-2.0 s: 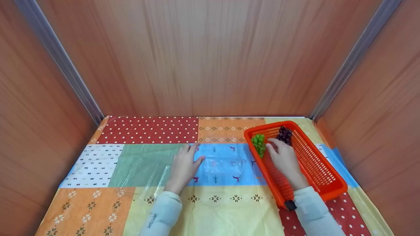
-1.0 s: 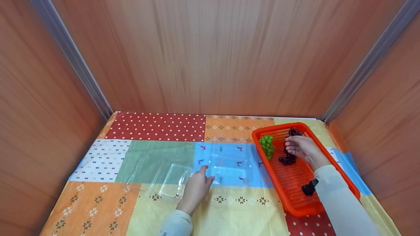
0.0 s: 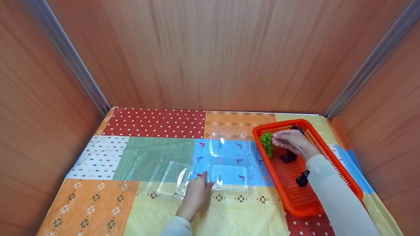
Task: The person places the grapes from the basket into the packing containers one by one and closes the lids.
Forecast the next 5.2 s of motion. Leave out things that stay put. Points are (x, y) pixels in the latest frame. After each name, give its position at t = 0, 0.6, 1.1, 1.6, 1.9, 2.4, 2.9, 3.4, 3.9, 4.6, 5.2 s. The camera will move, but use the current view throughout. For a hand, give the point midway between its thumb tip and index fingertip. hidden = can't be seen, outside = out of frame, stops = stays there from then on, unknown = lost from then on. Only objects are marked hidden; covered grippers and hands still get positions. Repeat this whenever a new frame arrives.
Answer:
bunch of green grapes: (267, 143) (267, 143) (267, 143) (267, 143) (267, 143) (266, 141) (270, 139) (272, 138) (264, 136) (246, 151) (239, 161)
right hand: (271, 135) (264, 138) (260, 135) (264, 133) (268, 134) (269, 132) (276, 128) (278, 126) (271, 124) (250, 140) (240, 151)

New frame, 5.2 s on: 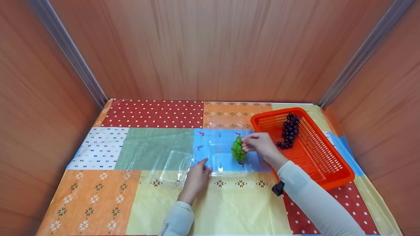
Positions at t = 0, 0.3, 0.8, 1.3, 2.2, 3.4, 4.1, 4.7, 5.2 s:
bunch of green grapes: (238, 149) (233, 150) (229, 151) (222, 156) stops
left hand: (206, 162) (206, 163) (206, 163) (206, 163) (206, 159) (201, 136) (201, 136) (204, 143) (204, 156)
right hand: (239, 140) (231, 143) (226, 146) (219, 156) (232, 145) (244, 138) (245, 136) (246, 145) (246, 156)

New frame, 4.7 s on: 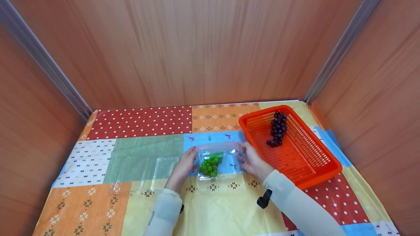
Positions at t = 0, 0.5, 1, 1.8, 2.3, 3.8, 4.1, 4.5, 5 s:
left hand: (194, 147) (195, 161) (196, 161) (194, 161) (195, 162) (164, 183) (164, 186) (165, 189) (167, 192)
right hand: (236, 146) (238, 157) (237, 160) (236, 160) (237, 160) (265, 130) (273, 127) (276, 126) (275, 120)

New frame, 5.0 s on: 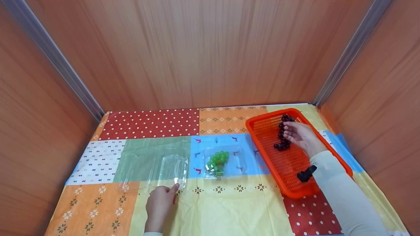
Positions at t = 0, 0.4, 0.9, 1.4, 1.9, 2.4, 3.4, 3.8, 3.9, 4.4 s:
clear plastic clamshell container: (157, 168) (161, 167) (161, 167) (160, 167) (160, 167) (160, 166) (164, 165) stops
right hand: (282, 123) (282, 124) (288, 122) (292, 118) stops

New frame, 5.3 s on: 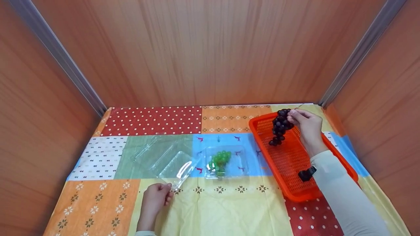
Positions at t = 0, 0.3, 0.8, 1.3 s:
bunch of dark purple grapes: (280, 126) (276, 123) (267, 118) (244, 119)
right hand: (290, 110) (285, 108) (275, 101) (251, 100)

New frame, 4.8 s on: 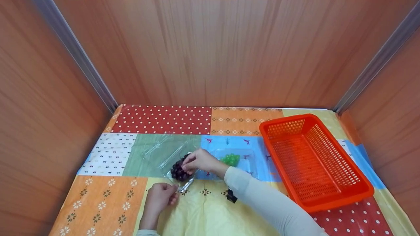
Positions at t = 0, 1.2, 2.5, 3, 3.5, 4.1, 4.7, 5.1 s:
left hand: (174, 189) (170, 184) (155, 169) (151, 164) (152, 163) (150, 163) (152, 164) (149, 158)
right hand: (179, 168) (189, 154) (190, 146) (192, 149) (190, 145) (189, 145) (191, 132) (191, 138)

